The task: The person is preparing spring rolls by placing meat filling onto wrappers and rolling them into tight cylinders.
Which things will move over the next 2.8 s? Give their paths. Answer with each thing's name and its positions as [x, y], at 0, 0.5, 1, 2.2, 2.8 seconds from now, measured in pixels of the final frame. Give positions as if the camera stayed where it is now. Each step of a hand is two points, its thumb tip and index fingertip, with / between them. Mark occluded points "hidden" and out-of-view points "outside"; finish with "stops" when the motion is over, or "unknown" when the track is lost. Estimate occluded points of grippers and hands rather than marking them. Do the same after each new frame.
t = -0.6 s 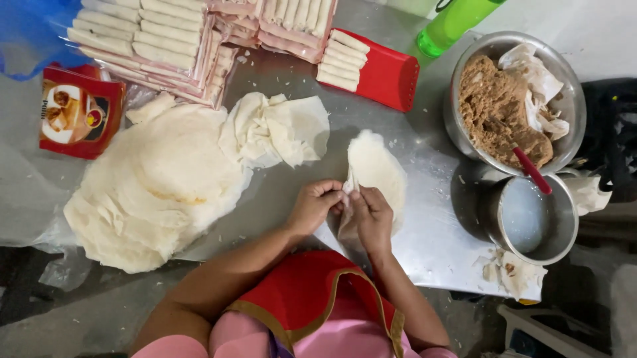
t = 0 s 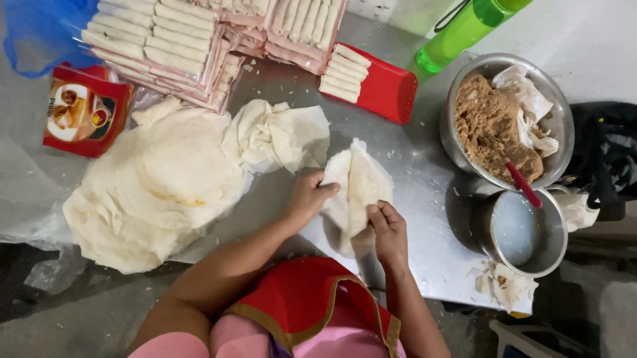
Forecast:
thin white spring roll wrapper: [340, 191] [326, 181] [275, 175] [359, 184] [363, 184]
round cream spring roll wrapper: [369, 189] [388, 196] hidden [246, 206] [246, 206]
left hand: [342, 186]/[339, 182] [299, 157]/[295, 164] [265, 147]/[266, 151] [329, 206]/[328, 188] [346, 192]/[350, 191]
right hand: [374, 206]/[366, 205] [416, 188]/[413, 192] [345, 208]/[321, 170] [329, 202]/[335, 197] [361, 195]/[355, 191]

